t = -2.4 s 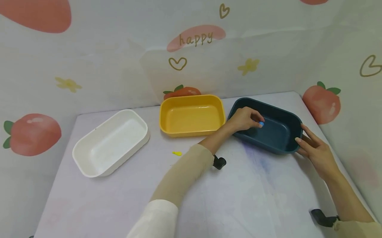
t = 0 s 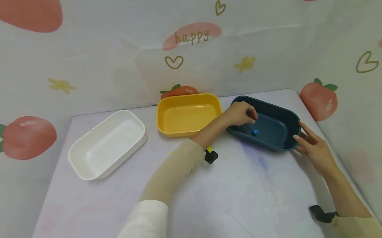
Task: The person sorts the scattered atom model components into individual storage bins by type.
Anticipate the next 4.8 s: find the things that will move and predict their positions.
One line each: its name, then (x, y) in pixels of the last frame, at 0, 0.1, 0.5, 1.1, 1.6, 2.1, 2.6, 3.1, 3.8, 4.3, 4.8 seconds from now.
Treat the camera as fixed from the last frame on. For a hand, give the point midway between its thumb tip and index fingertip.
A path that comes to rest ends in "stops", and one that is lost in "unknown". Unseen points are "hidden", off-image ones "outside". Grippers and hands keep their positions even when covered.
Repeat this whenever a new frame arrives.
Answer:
small blue ball: (207, 157) (207, 157) (207, 157) (207, 157) (207, 157) (207, 157) (208, 157) (208, 157) (213, 157) (216, 152) (221, 147)
left hand: (255, 121) (255, 120) (251, 119) (236, 131) (220, 147) (210, 156) (209, 160) (208, 161) (213, 160) (215, 156) (221, 149)

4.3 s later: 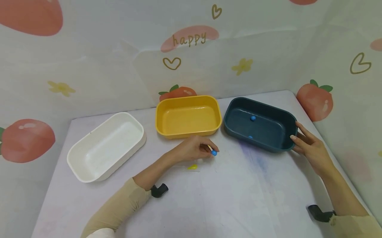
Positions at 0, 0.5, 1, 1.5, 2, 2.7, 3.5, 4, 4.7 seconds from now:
small blue ball: (214, 153) (218, 147) (226, 142) (233, 136) (239, 129) (248, 124) (255, 120) (254, 122) (251, 125)
left hand: (214, 156) (219, 150) (226, 144) (234, 137) (239, 131) (250, 124) (256, 119) (256, 123) (253, 126)

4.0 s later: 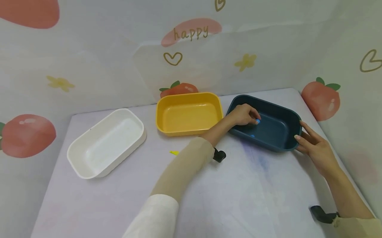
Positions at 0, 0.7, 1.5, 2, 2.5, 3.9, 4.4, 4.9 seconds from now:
left hand: (259, 122) (256, 124) (254, 123) (258, 117) (244, 114) (171, 110) (167, 117) (162, 120)
right hand: (300, 130) (299, 130) (300, 130) (303, 125) (296, 113) (229, 128) (213, 141) (209, 145)

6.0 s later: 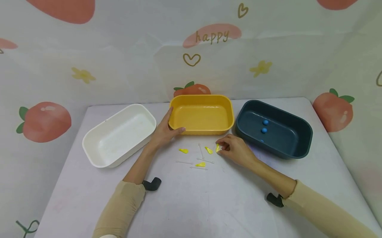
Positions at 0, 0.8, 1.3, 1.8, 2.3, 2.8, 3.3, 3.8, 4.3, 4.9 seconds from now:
yellow teardrop-shaped model piece: (218, 148) (219, 151) (217, 150) (214, 141) (211, 128) (210, 119) (205, 112) (198, 109) (196, 110) (196, 114)
right hand: (216, 149) (218, 151) (217, 150) (214, 142) (211, 128) (209, 119) (205, 112) (198, 108) (195, 109) (195, 113)

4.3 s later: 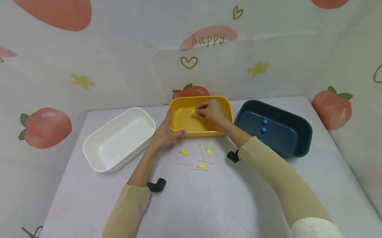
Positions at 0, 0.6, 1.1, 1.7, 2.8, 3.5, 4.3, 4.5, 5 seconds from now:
right hand: (194, 111) (194, 115) (195, 116) (196, 115) (198, 115) (203, 129) (208, 144) (208, 147) (208, 152)

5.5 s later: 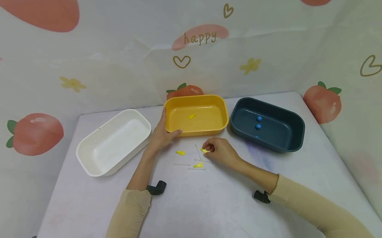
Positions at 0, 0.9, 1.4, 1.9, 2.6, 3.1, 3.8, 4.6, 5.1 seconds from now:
yellow teardrop-shaped model piece: (205, 151) (205, 148) (203, 150) (204, 141) (203, 128) (201, 119) (198, 112) (196, 116) (194, 118)
right hand: (202, 153) (202, 151) (201, 152) (202, 143) (201, 131) (198, 121) (196, 114) (193, 117) (193, 119)

